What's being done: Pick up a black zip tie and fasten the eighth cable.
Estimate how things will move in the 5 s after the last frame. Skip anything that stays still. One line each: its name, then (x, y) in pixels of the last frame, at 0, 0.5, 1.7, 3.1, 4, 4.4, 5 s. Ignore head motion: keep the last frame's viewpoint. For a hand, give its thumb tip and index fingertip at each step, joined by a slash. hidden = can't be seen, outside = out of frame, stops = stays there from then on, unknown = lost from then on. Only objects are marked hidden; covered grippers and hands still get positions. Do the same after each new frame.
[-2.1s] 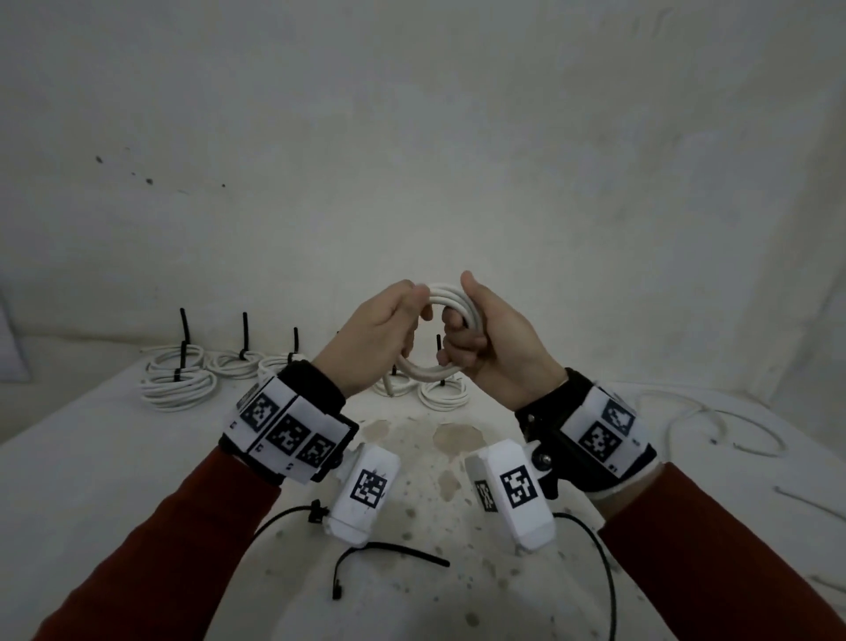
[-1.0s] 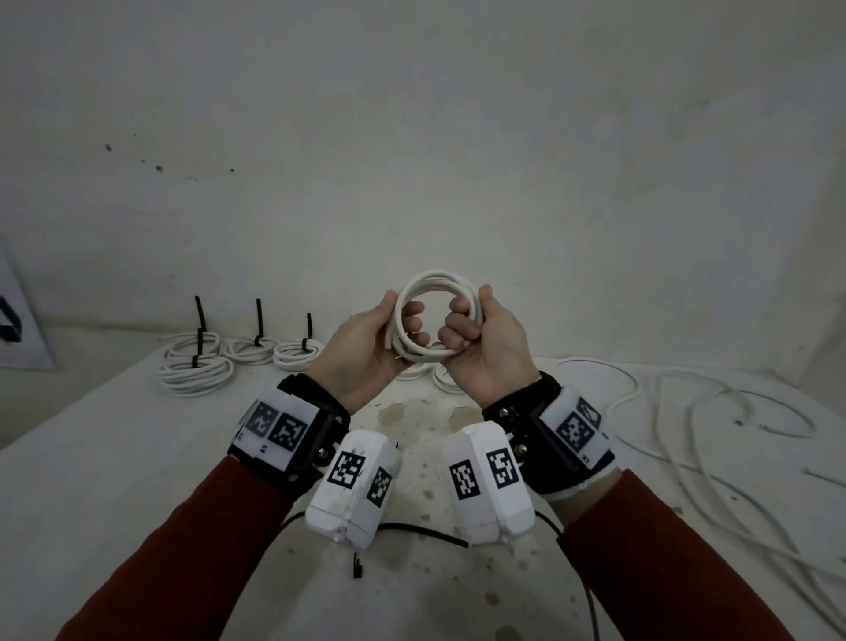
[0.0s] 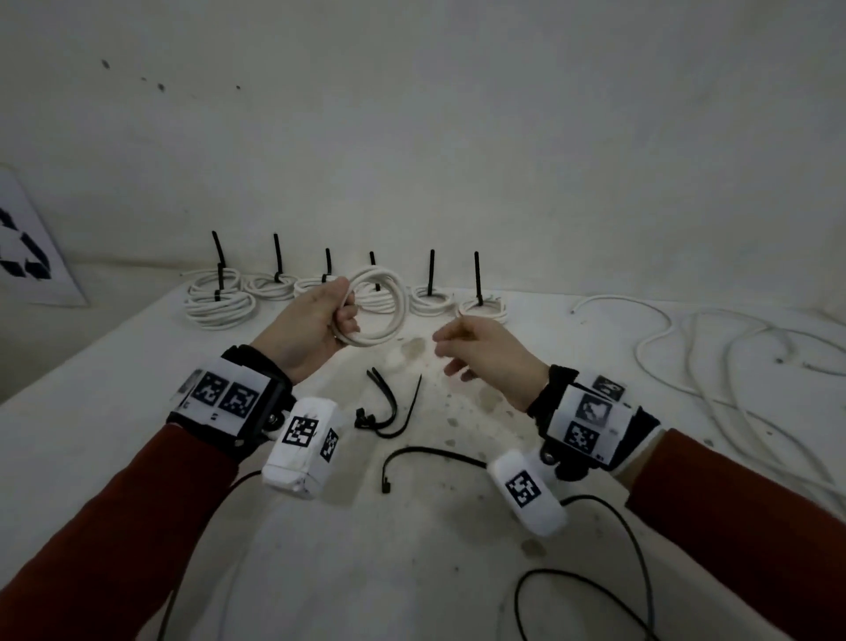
white cable (eighth coil): (370, 305) (369, 319) (456, 277) (495, 322) (502, 332) stops
black zip tie: (423, 449) (405, 463) (482, 263) (494, 257) (496, 281) (517, 272) (503, 267)
left hand: (343, 276)/(350, 299) (346, 295)/(368, 299) (443, 267)/(427, 249) (484, 257)/(489, 285) (486, 276)/(508, 293) (481, 256)/(515, 292) (485, 253)/(518, 294)
right hand: (436, 345)/(433, 342) (397, 458)/(388, 453) (488, 266)/(502, 269) (478, 293)/(530, 258) (509, 267)/(508, 254) (517, 252)/(525, 240) (511, 254)/(516, 248)

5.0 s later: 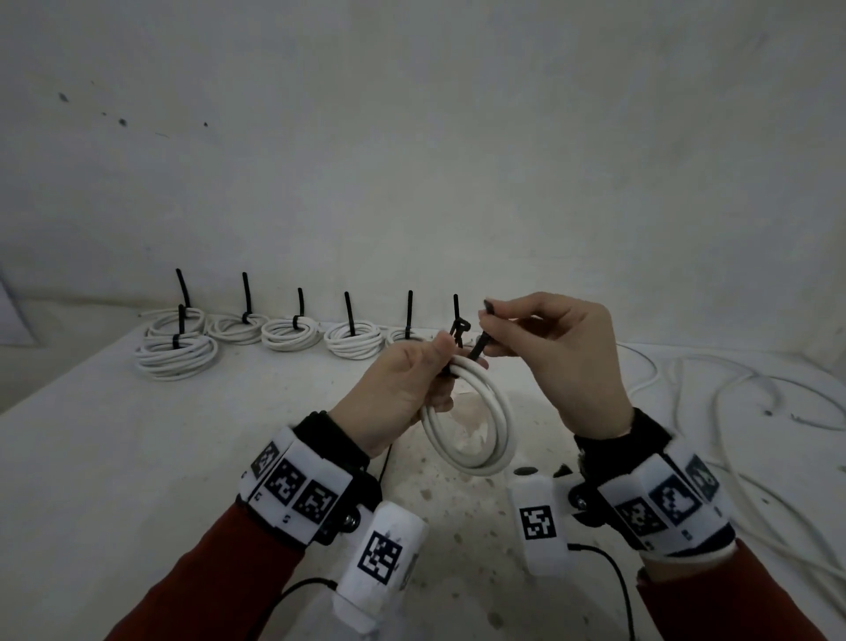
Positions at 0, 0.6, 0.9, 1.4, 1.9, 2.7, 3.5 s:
white cable (eighth coil): (469, 415) (476, 410) (473, 406) (479, 407) (485, 413) (485, 413) (426, 348)
black zip tie: (472, 350) (463, 345) (456, 345) (458, 346) (460, 347) (453, 345) (443, 308)
left hand: (453, 330)/(493, 365) (460, 326)/(473, 358) (456, 321)/(470, 351) (455, 325)/(459, 359) (472, 332)/(483, 360) (453, 334)/(461, 361) (452, 330)/(435, 306)
right hand: (486, 318)/(490, 313) (475, 327)/(470, 311) (477, 327)/(469, 304) (479, 325)/(510, 294) (481, 318)/(522, 303) (479, 326)/(540, 285) (471, 325)/(460, 359)

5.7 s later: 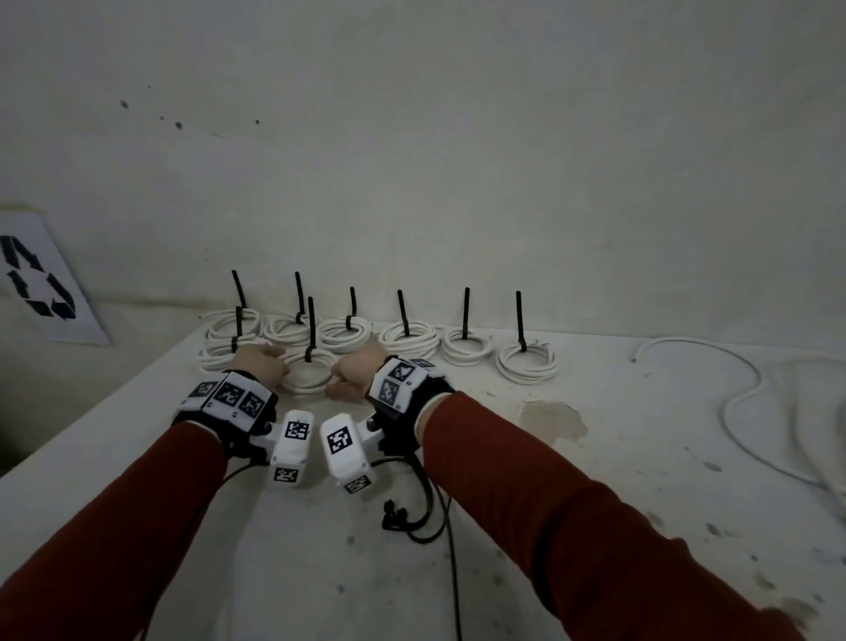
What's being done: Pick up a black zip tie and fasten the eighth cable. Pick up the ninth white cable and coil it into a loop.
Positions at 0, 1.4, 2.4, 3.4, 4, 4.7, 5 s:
white cable (eighth coil): (307, 373) hidden hidden hidden hidden (338, 400) (338, 400)
black zip tie: (311, 333) hidden hidden hidden hidden (343, 355) (343, 355)
white cable (ninth coil): (809, 423) outside outside outside hidden outside outside
left hand: (280, 367)/(282, 351) (771, 454)/(781, 425) (614, 77)/(617, 122) outside outside outside (844, 300)/outside
right hand: (320, 361)/(325, 381) outside outside outside outside outside outside

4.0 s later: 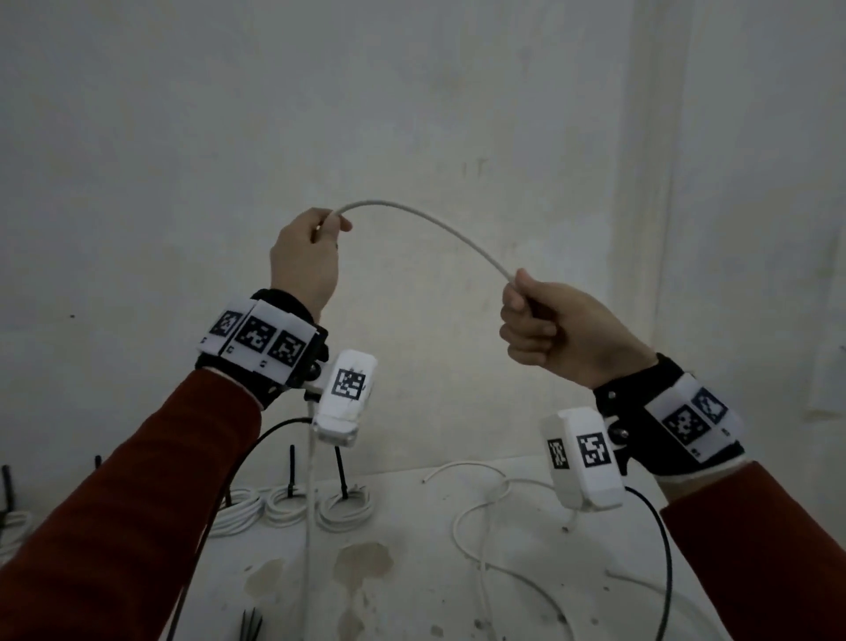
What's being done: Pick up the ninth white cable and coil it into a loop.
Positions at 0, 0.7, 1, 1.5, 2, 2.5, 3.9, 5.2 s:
white cable (ninth coil): (377, 204) (463, 347) (481, 416) (532, 359) (579, 296) (516, 307) (521, 323) (367, 429)
left hand: (329, 209)/(349, 225) (479, 391)/(491, 413) (451, 433)/(458, 456) (493, 342)/(504, 365) (468, 388)/(479, 413) (485, 389)/(485, 408) (400, 416)/(418, 385) (343, 398)/(362, 421)
right hand: (516, 271)/(518, 305) (454, 336)/(443, 344) (481, 378)/(508, 410) (558, 304)/(596, 351) (617, 273)/(633, 295) (520, 262)/(505, 284) (556, 297)/(542, 318) (383, 356)/(395, 426)

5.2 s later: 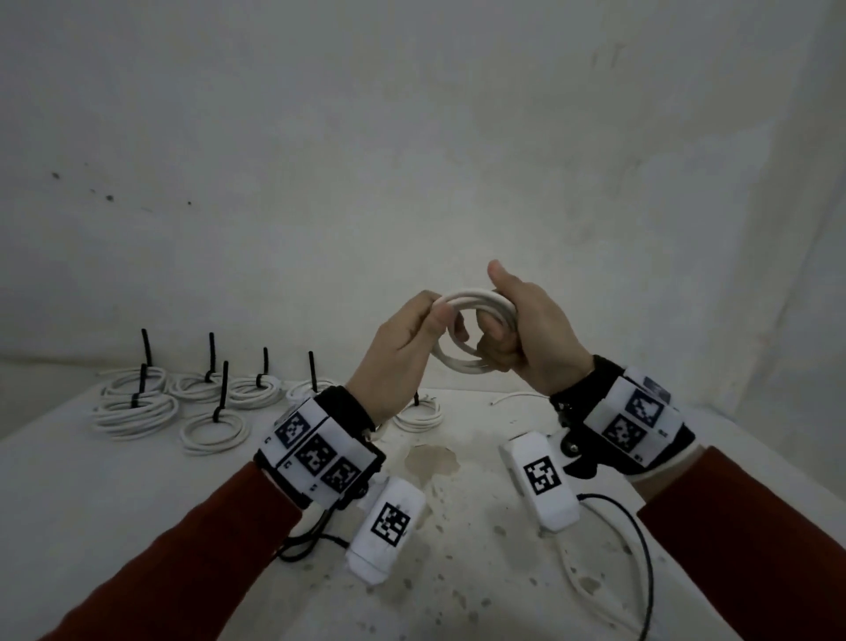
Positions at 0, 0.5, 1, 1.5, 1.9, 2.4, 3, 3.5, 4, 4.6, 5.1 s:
white cable (ninth coil): (472, 330) (438, 347) (448, 325) (396, 289) (403, 288) (390, 282) (412, 304) (430, 317) (422, 367) (413, 365) (394, 352)
left hand: (448, 298)/(463, 325) (432, 277)/(427, 324) (419, 282)/(426, 321) (354, 250)/(373, 292) (355, 254)/(381, 293) (336, 263)/(363, 292) (363, 277)/(385, 304) (386, 303)/(407, 331) (390, 360)/(410, 339) (374, 322)/(404, 339) (351, 324)/(350, 330)
right hand: (491, 261)/(500, 332) (444, 280)/(446, 332) (488, 269)/(465, 304) (419, 367)/(410, 332) (374, 379)/(370, 358) (465, 330)/(454, 332) (454, 328)/(424, 306) (465, 313)/(467, 293) (432, 325)/(430, 324) (433, 312)/(432, 313) (418, 338)/(440, 311)

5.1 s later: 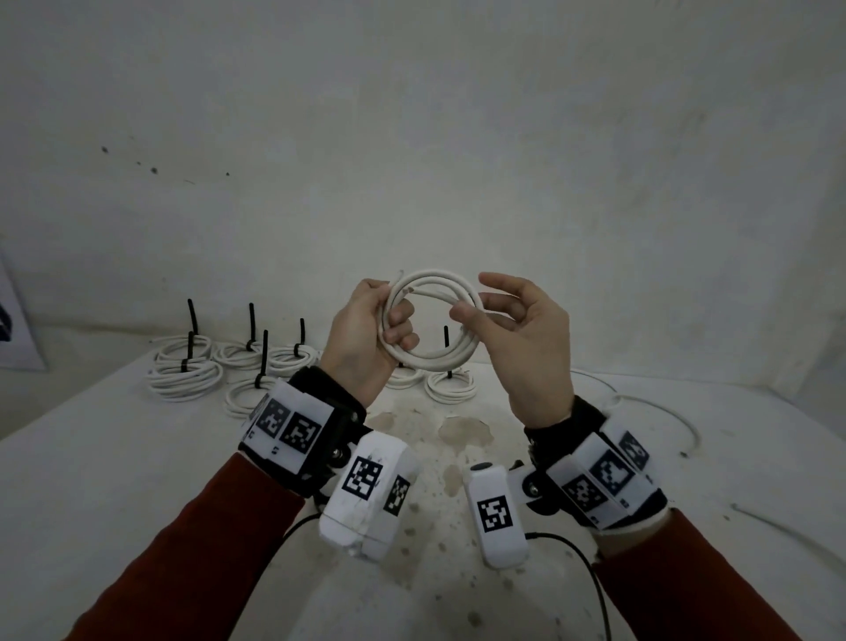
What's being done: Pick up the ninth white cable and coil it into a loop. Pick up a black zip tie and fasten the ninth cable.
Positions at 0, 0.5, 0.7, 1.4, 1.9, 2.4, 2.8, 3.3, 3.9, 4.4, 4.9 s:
white cable (ninth coil): (431, 320) (434, 350) (438, 354) (406, 384) (310, 399) (313, 390) (346, 368) (395, 342) (426, 374) (444, 392) (452, 394)
black zip tie: hidden hidden hidden hidden (337, 498) (320, 459) (407, 389) (405, 391) (413, 325) (447, 342) (455, 331)
left hand: (387, 291)/(387, 297) (408, 309)/(417, 309) (409, 297)/(433, 308) (392, 332)/(393, 339) (289, 358)/(284, 372) (291, 351)/(287, 364) (323, 328)/(318, 340) (374, 307)/(373, 317) (411, 326)/(408, 334) (437, 348)/(430, 356) (439, 348)/(428, 354)
right hand: (456, 305)/(480, 277) (441, 319)/(475, 301) (448, 321)/(459, 311) (414, 350)/(411, 334) (340, 461)/(342, 458) (321, 468)/(334, 467) (404, 380)/(398, 390) (416, 371)/(403, 380) (437, 335)/(426, 329) (448, 330)/(442, 331) (461, 312)/(472, 295)

